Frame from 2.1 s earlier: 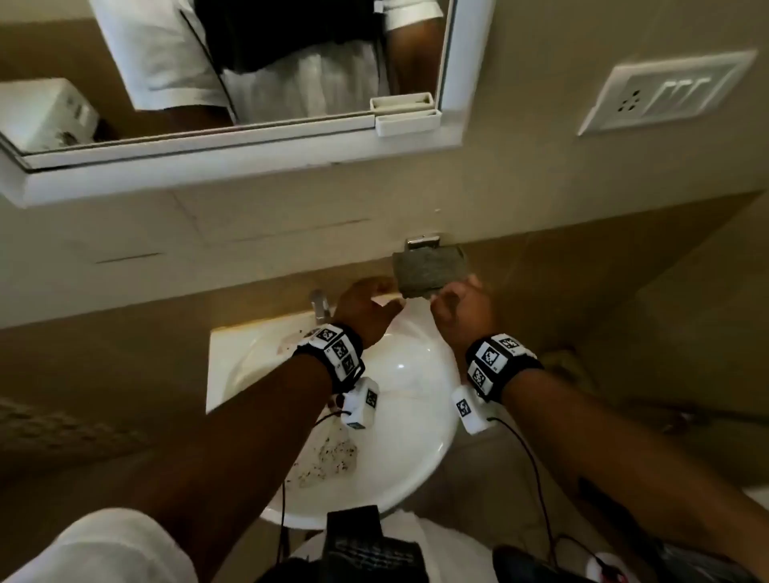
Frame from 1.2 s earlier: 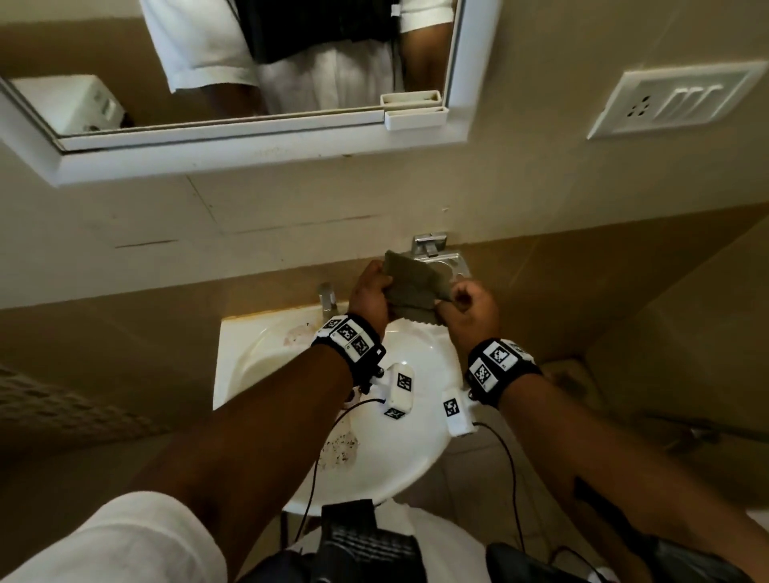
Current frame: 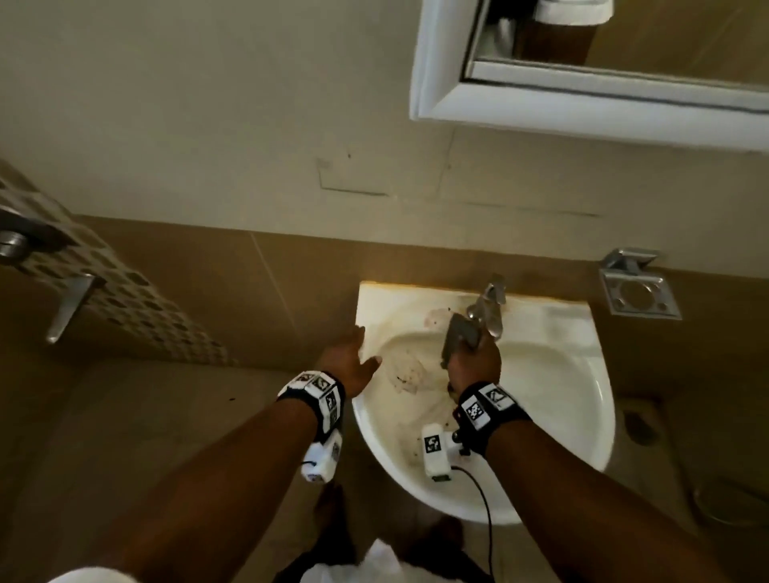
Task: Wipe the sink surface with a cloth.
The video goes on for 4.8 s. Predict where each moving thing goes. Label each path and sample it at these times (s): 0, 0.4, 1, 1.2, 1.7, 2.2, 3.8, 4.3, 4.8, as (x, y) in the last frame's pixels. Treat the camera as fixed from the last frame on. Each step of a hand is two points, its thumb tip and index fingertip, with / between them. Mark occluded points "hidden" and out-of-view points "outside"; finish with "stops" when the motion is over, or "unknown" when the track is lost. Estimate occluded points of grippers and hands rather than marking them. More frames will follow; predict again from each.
dark grey-green cloth: (459, 337) (410, 320) (377, 314) (429, 304) (372, 315) (358, 372) (433, 474) (410, 441) (391, 413)
left hand: (379, 354)/(359, 324) (366, 361)/(368, 332) (346, 338)/(340, 304) (347, 348)/(328, 300) (332, 354)/(320, 326) (319, 360)/(350, 368) (393, 443)/(364, 401) (374, 388)/(363, 342) (357, 352)/(365, 316)
right hand: (454, 336)/(454, 324) (385, 347)/(393, 315) (364, 339)/(360, 312) (414, 325)/(422, 292) (369, 349)/(355, 317) (356, 412)/(339, 382) (416, 497)/(416, 484) unknown

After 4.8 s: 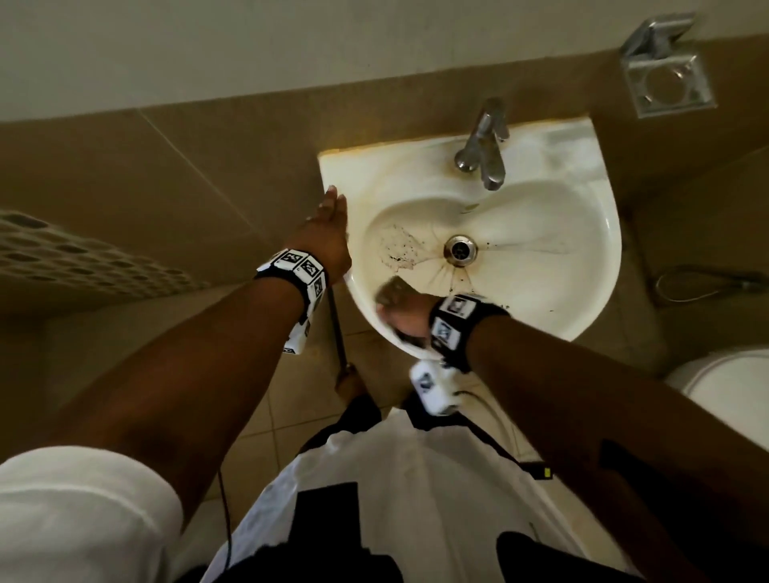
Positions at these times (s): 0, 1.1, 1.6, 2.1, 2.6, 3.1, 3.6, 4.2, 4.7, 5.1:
dark grey-green cloth: (394, 296) (391, 254) (437, 278) (471, 256) (456, 282) (396, 271) (475, 303) (527, 288) (536, 270) (499, 261)
left hand: (340, 241)/(336, 196) (340, 242)/(340, 197) (337, 241)/(340, 196) (336, 238)/(340, 196) (339, 239)/(340, 197) (339, 241)/(342, 198) (346, 245)/(339, 201) (445, 308)/(401, 267) (444, 311)/(400, 266) (418, 284)/(369, 239)
right hand: (389, 310)/(395, 296) (385, 248)/(383, 239) (429, 296)/(427, 280) (451, 281)/(447, 260) (459, 278)/(457, 257) (401, 270)/(403, 267) (466, 320)/(465, 314) (518, 317)/(503, 280) (542, 297)/(513, 266) (497, 298)/(483, 277)

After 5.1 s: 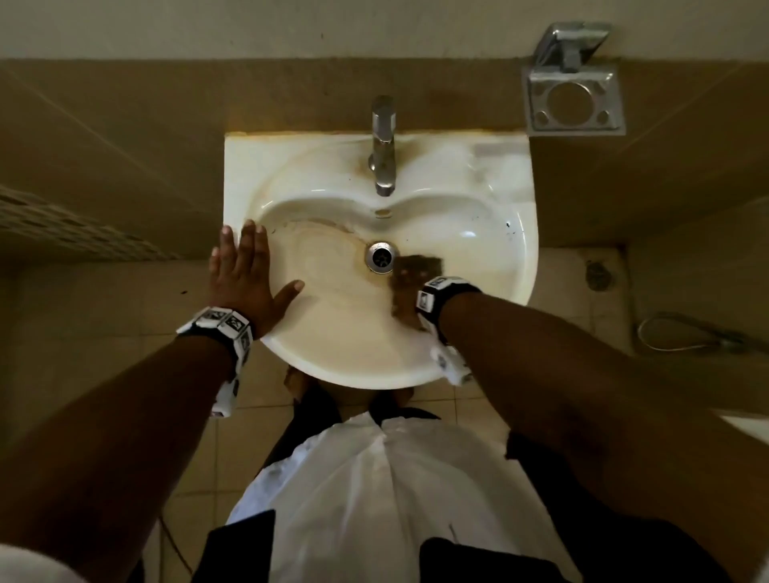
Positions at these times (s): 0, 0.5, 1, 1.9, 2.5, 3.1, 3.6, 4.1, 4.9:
dark grey-green cloth: (416, 274) (437, 268) (332, 268) (304, 244) (376, 308) (443, 286) (497, 244) (512, 232) (488, 245)
left hand: (302, 283)/(260, 229) (293, 255)/(263, 198) (287, 248)/(268, 197) (335, 295)/(327, 249) (379, 299)/(373, 282) (457, 265)/(458, 259) (480, 240)/(494, 233) (498, 234)/(513, 226) (485, 244)/(491, 242)
right hand: (404, 313)/(400, 288) (409, 281)/(423, 254) (299, 282)/(323, 254) (480, 297)/(480, 262) (486, 317)/(477, 307) (485, 311)/(475, 266) (508, 269)/(545, 227) (508, 270)/(546, 227) (501, 278)/(543, 227)

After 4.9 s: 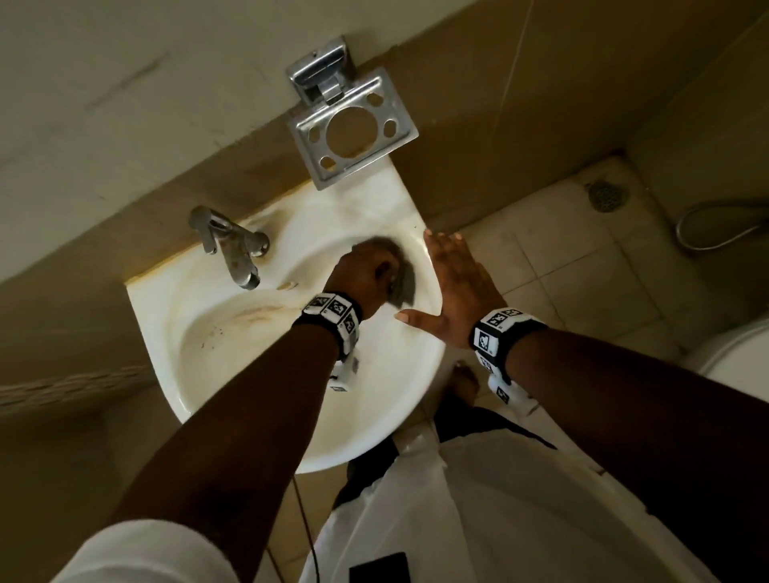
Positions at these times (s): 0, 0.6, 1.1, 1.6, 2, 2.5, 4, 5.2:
dark grey-green cloth: (395, 270) (380, 276) (409, 246) (400, 198) (333, 211) (341, 254) (388, 246) (305, 335)
left hand: (391, 272)/(398, 266) (367, 275)/(375, 267) (405, 256)/(414, 248) (402, 205)/(407, 195) (334, 203)/(323, 202) (350, 269)/(351, 270) (391, 262)/(395, 247) (154, 384)/(155, 338)
right hand: (401, 314)/(432, 234) (401, 314)/(432, 233) (401, 313)/(432, 239) (402, 311)/(433, 234) (402, 311)/(432, 233) (403, 312)/(432, 233) (402, 297)/(386, 230) (290, 357)/(294, 343)

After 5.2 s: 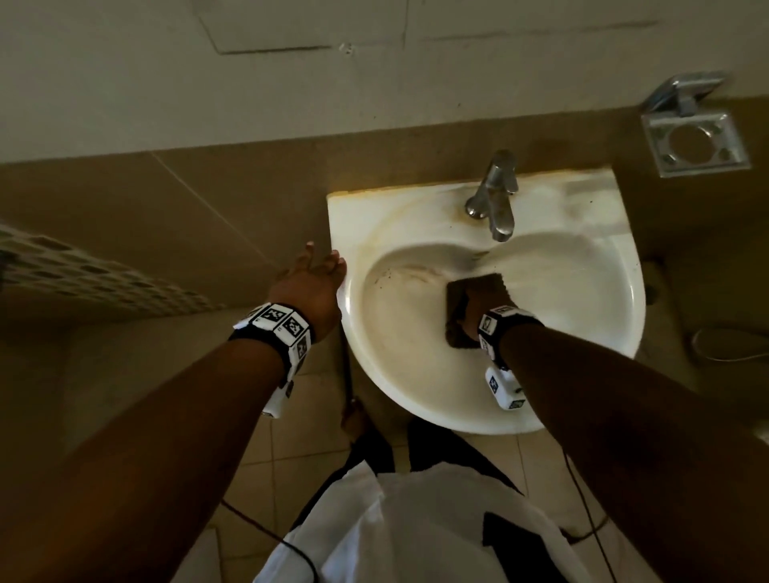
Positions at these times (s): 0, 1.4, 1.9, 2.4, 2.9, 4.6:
dark grey-green cloth: (471, 307) (443, 311) (501, 276) (443, 302) (483, 306) (348, 250)
left hand: (330, 300)/(341, 257) (339, 292)/(339, 257) (335, 295)/(339, 257) (337, 297)/(340, 257) (339, 293)/(340, 256) (318, 291)/(316, 248)
right hand: (449, 323)/(450, 311) (436, 306)/(446, 307) (512, 272)/(525, 264) (449, 295)/(452, 280) (491, 305)/(492, 294) (335, 269)/(335, 256)

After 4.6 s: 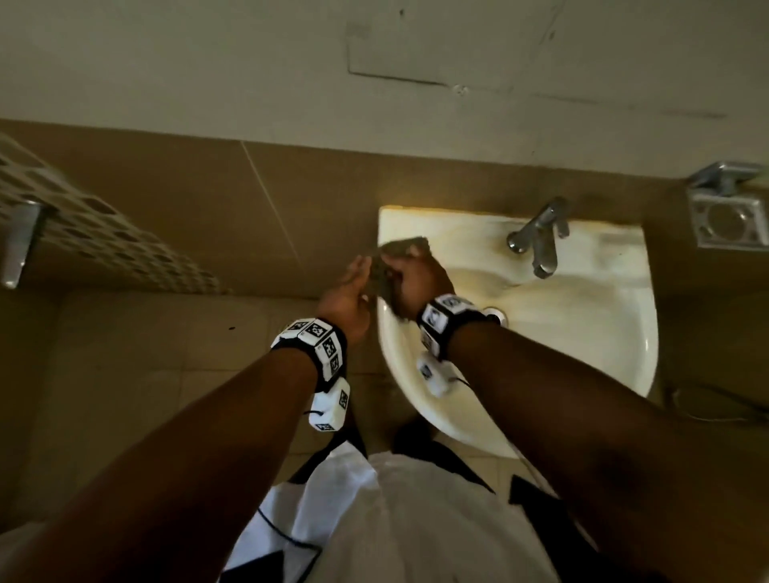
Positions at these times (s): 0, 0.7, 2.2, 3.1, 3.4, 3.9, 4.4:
dark grey-green cloth: (395, 262) (422, 248) (456, 415) (466, 354) (452, 342) (484, 359) (518, 379)
left hand: (361, 296)/(364, 255) (375, 296)/(380, 253) (442, 409)/(435, 370) (398, 357)/(414, 259) (382, 352)/(415, 257) stops
right hand: (382, 278)/(380, 265) (425, 265)/(423, 241) (452, 427)/(464, 427) (470, 346)/(471, 351) (449, 333)/(457, 326) (477, 344)/(477, 342) (516, 367)/(521, 360)

